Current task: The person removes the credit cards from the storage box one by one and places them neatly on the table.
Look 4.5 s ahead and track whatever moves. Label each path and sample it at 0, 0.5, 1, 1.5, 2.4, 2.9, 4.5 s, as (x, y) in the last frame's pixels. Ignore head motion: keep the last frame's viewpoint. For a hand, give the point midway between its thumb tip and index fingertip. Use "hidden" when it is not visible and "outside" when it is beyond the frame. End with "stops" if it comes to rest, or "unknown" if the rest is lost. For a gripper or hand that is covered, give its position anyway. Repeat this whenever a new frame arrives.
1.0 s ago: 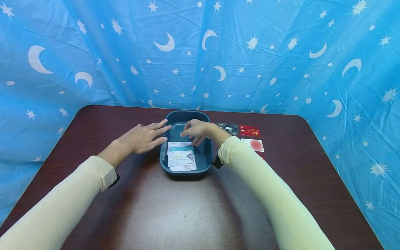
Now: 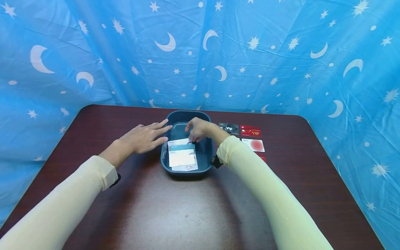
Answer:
white VIP card with diamond print: (180, 143) (181, 142) (185, 134) (192, 132) (222, 132) (231, 143) (234, 171)
right hand: (182, 136) (184, 134) (188, 126) (195, 123) (226, 125) (234, 136) (236, 164)

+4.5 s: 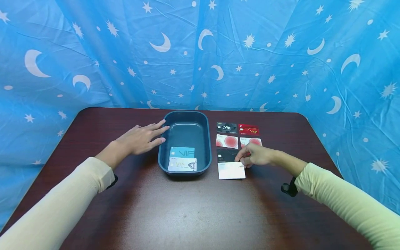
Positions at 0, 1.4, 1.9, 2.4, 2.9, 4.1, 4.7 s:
right hand: (234, 163) (229, 148) (212, 134) (196, 134) (187, 135) (179, 143) (176, 141)

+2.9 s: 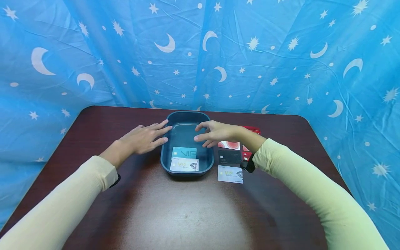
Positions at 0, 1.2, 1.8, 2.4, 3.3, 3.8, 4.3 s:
teal VIP card: (184, 153) (184, 153) (181, 154) (180, 153) (181, 152) (181, 149) (188, 141)
right hand: (190, 136) (182, 143) (179, 141) (177, 141) (180, 144) (181, 141) (189, 131)

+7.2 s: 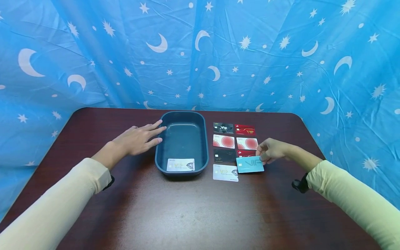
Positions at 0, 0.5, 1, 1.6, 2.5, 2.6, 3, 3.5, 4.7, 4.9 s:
teal VIP card: (250, 165) (253, 170) (252, 172) (252, 172) (245, 173) stops
right hand: (253, 159) (255, 165) (256, 168) (256, 167) (232, 139) (227, 136) (205, 127) (186, 135) (173, 153) (170, 153)

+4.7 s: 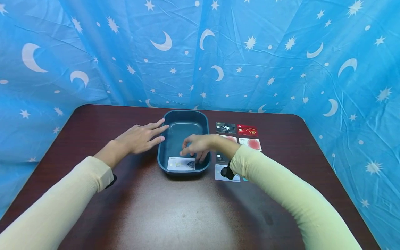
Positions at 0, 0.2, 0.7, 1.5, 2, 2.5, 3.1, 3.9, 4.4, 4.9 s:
white VIP card with diamond print: (181, 164) (178, 163) (177, 162) (177, 163) (178, 163) (182, 164) (185, 158) (196, 144) (215, 140) (226, 137)
right hand: (176, 153) (173, 152) (170, 151) (170, 154) (168, 158) (171, 162) (176, 153) (190, 138) (209, 134) (226, 134)

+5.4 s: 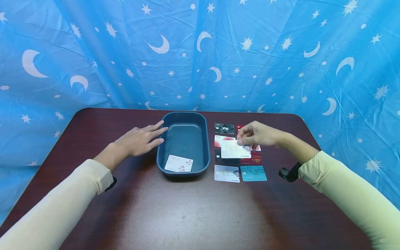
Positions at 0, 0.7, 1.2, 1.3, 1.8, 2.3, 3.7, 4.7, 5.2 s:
white VIP card with diamond print: (236, 149) (233, 172) (231, 183) (230, 184) (231, 190) stops
right hand: (234, 145) (232, 166) (229, 178) (229, 180) (230, 185) (230, 185) (232, 188) (224, 149) (197, 138)

